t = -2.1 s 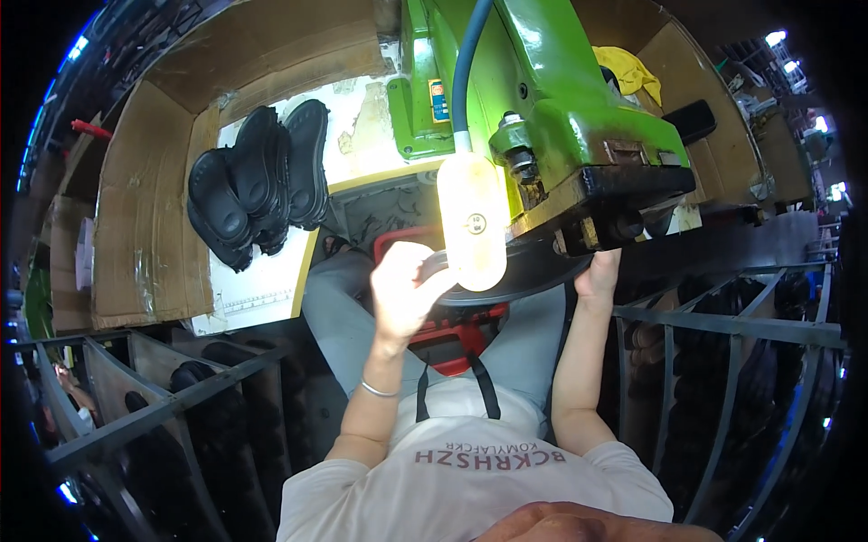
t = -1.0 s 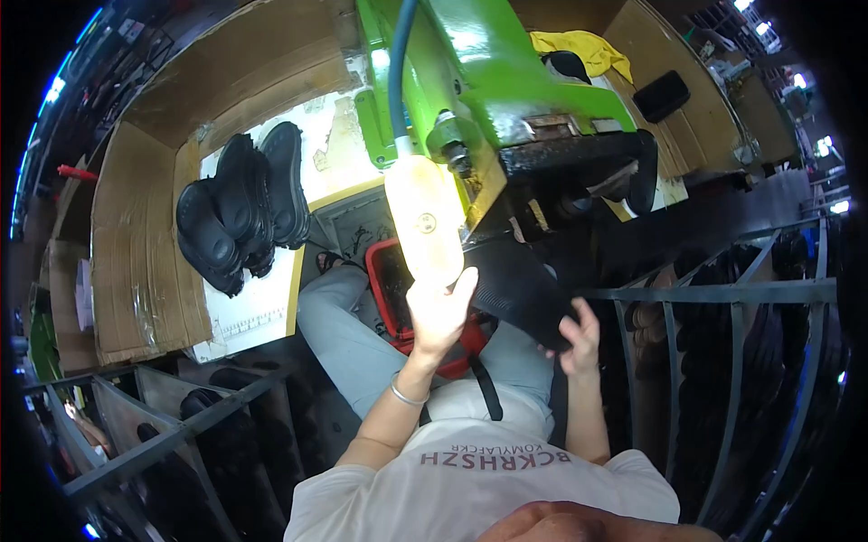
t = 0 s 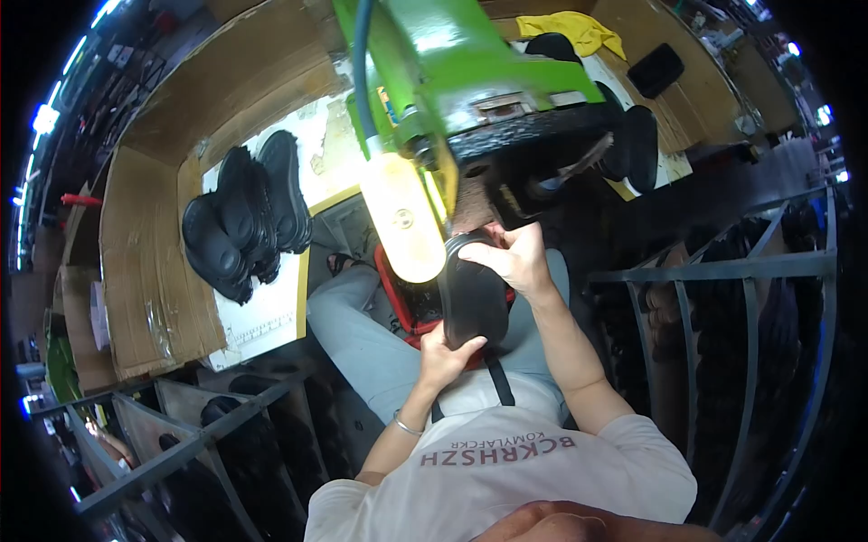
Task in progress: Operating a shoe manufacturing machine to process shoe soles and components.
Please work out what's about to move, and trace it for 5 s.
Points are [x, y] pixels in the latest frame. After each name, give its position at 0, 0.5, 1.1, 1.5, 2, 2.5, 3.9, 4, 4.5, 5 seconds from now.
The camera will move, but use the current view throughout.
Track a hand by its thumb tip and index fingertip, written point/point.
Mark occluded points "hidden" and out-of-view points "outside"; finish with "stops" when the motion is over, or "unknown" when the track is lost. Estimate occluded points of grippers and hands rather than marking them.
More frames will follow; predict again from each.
black rubber shoe sole: [475, 294] [628, 118] hidden hidden hidden hidden [605, 125] stops
black rubber shoe sole: [237, 196] [237, 196] [236, 205] [240, 255] [473, 305] [500, 303] [476, 297] [477, 305] [519, 253] [384, 272]
left hand: [478, 339]/[469, 323] [265, 248]/[230, 247] [273, 223]/[241, 224] [250, 308]/[226, 298] [464, 298]/[455, 276] [487, 269]/[483, 264] [456, 263]/[449, 251] [454, 269]/[447, 255] [451, 263]/[444, 247] [305, 265]/[303, 257]
right hand: [466, 255]/[475, 208] [645, 164]/[658, 164] [612, 168]/[620, 171] [505, 245]/[497, 240] [497, 336]/[495, 305] [505, 369]/[498, 338] [474, 341]/[472, 304] [490, 352]/[485, 325] [582, 221]/[580, 209] [471, 236]/[475, 220]

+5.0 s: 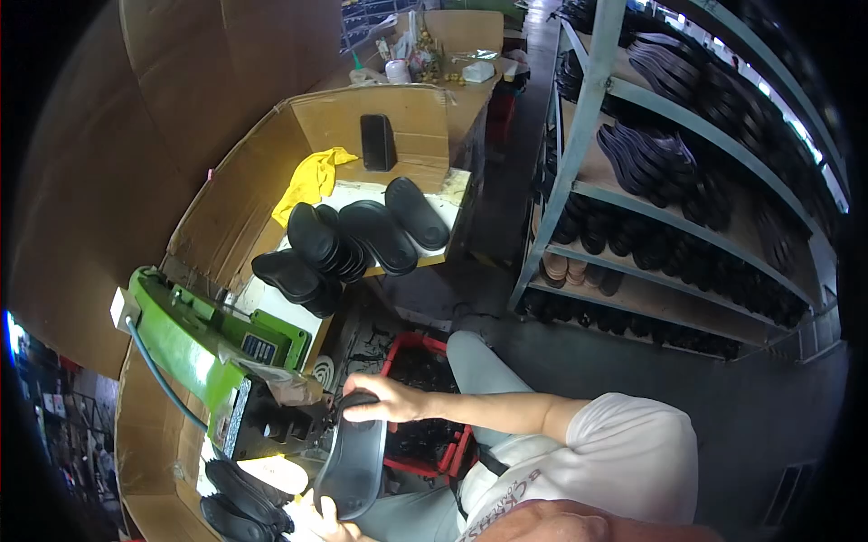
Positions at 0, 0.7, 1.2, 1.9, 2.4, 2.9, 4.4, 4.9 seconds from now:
black rubber shoe sole: [353, 458] [393, 427] [404, 281] [437, 203] [435, 208] [435, 208] hidden hidden
black rubber shoe sole: [244, 493] [244, 493] [244, 493] [243, 473] [254, 490] [408, 443] [376, 409] [374, 458]
left hand: [313, 487]/[308, 483] [409, 453]/[395, 450] [294, 480]/[284, 479] [265, 473]/[247, 480] [298, 482]/[286, 487] [393, 496]/[359, 470] [374, 435]/[356, 429] [395, 495]/[385, 492]
right hand: [355, 407]/[354, 393] [386, 406]/[381, 389] [456, 249]/[458, 240] [458, 234]/[477, 213] [404, 393]/[399, 391] [455, 426]/[435, 413] [392, 323]/[384, 306] [368, 411]/[356, 397]

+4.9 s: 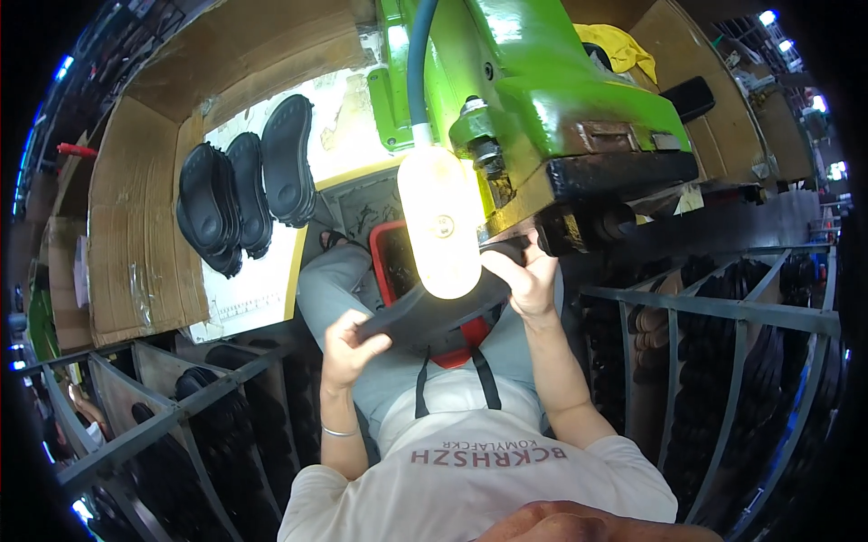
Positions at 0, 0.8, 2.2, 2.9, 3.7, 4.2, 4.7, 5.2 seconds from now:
black rubber shoe sole: [441, 301] [536, 283] [680, 180] hidden hidden hidden hidden hidden
black rubber shoe sole: [287, 157] [287, 157] [289, 148] [473, 313] [547, 273] [539, 289] [513, 273] [449, 296]
left hand: [392, 338]/[384, 325] [473, 277]/[460, 258] [306, 182]/[274, 176] [456, 314]/[445, 268] [498, 270]/[492, 261] [497, 263]/[492, 252] [447, 275]/[441, 254] [384, 325]/[380, 306]
right hand: [490, 254]/[496, 229] [585, 298]/[588, 284] [661, 189]/[664, 191] [500, 336]/[502, 304] [599, 294]/[609, 266] [566, 320]/[579, 285] [581, 253]/[588, 225] [498, 268]/[503, 221]

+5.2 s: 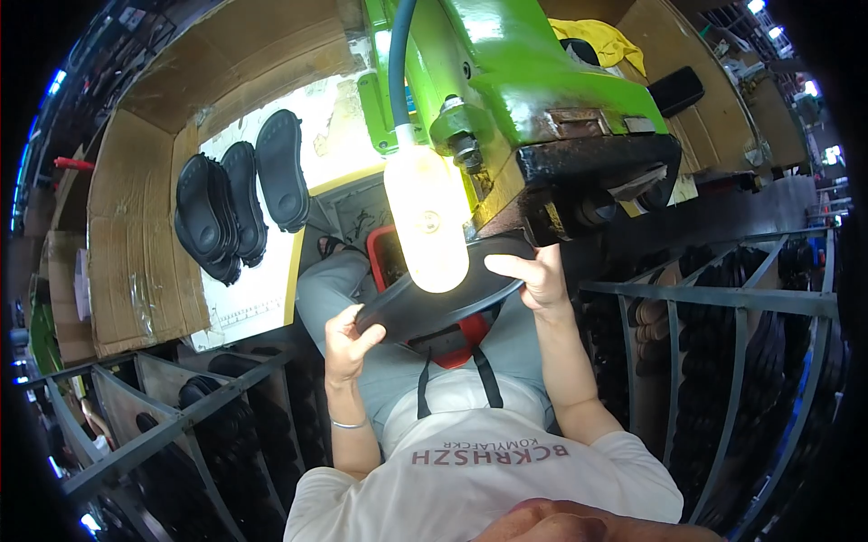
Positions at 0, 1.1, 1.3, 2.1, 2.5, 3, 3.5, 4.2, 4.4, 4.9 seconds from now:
black rubber shoe sole: [445, 294] [550, 259] [549, 267] [428, 289] [476, 308] [537, 277] [462, 284] [600, 235] [691, 183] [667, 167]
black rubber shoe sole: [282, 169] [282, 169] [282, 169] [282, 169] [282, 169] [282, 169] [282, 169] [282, 169] [286, 161] [399, 277]
left hand: [382, 326]/[378, 307] [479, 267]/[473, 250] [493, 259]/[483, 247] [364, 298]/[351, 285] [483, 286]/[475, 262] [485, 268]/[475, 248] [392, 296]/[383, 274] [373, 246]/[351, 226] [312, 193]/[284, 181] [347, 302]/[325, 272]
right hand: [492, 264]/[495, 218] [613, 243]/[612, 228] [605, 265]/[608, 251] [500, 250]/[499, 215] [494, 256]/[505, 236] [586, 294]/[593, 282] [525, 245]/[535, 228] [588, 257]/[594, 246] [688, 188]/[689, 186] [537, 260]/[542, 241]

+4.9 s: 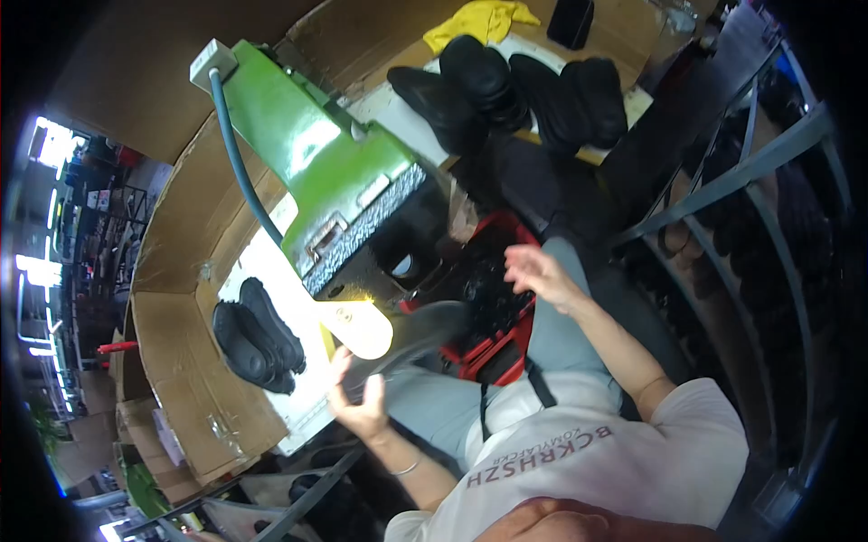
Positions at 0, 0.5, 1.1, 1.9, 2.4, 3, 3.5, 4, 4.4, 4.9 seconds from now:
black rubber shoe sole: [404, 339] [487, 326] [507, 282] [497, 270] [438, 334] [471, 326] [508, 287] [499, 267] [417, 337] [461, 344]
left hand: [375, 376]/[347, 361] [487, 299]/[481, 299] [468, 294]/[454, 285] [469, 296]/[452, 284] [425, 373]/[417, 366] [462, 302]/[454, 297] [460, 300]/[444, 289] [457, 295]/[444, 286] [384, 354]/[370, 338] [476, 323]/[463, 309]
right hand: [520, 263]/[519, 242] [507, 367]/[497, 338] [580, 272]/[575, 238] [561, 221]/[556, 191] [477, 280]/[477, 258] [497, 359]/[489, 337] [571, 247]/[572, 230] [548, 190]/[545, 181] [472, 259]/[473, 244] [463, 290]/[472, 260]

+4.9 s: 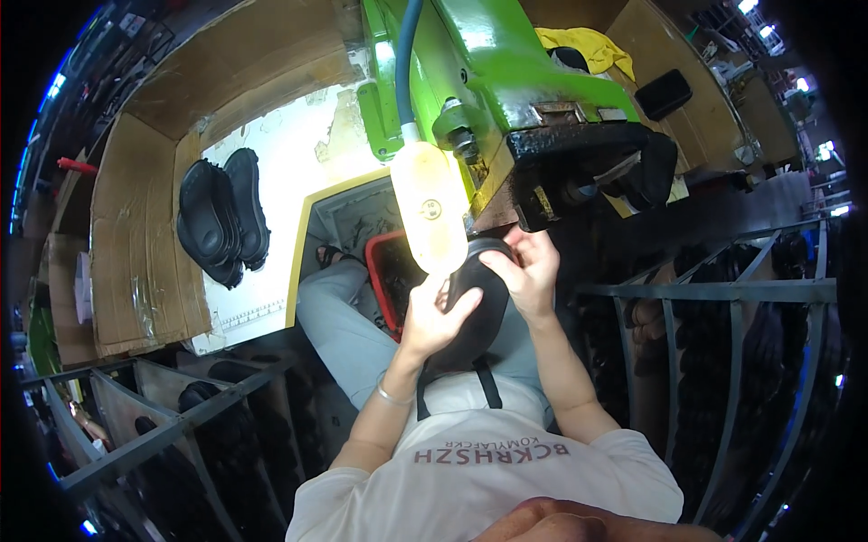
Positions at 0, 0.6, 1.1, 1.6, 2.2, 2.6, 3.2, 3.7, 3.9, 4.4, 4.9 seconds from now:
black rubber shoe sole: [471, 306] [531, 270] [455, 277] [499, 285] [659, 170] [659, 165] [659, 165] [659, 165] [659, 165] hidden hidden
black rubber shoe sole: [247, 206] [247, 206] [247, 206] [247, 206] [243, 198] [418, 286] [501, 296] [522, 292] [536, 271] [471, 271] [541, 250]
left hand: [476, 294]/[470, 275] [472, 268]/[462, 247] [393, 304]/[382, 284] [455, 325]/[445, 310] [265, 218]/[246, 226] [370, 323]/[346, 293] [511, 267]/[506, 261] [499, 270]/[490, 246] [499, 268]/[490, 249] [419, 285]/[409, 263] [493, 257]/[476, 237]
right hand: [484, 257]/[504, 234] [579, 280]/[587, 268] [512, 242]/[523, 228] [482, 305]/[493, 283] [679, 185]/[688, 187] [547, 260]/[549, 245] [496, 338]/[499, 310] [553, 336]/[567, 296] [593, 283]/[593, 264] [543, 244]/[544, 226] [606, 228]/[610, 202]

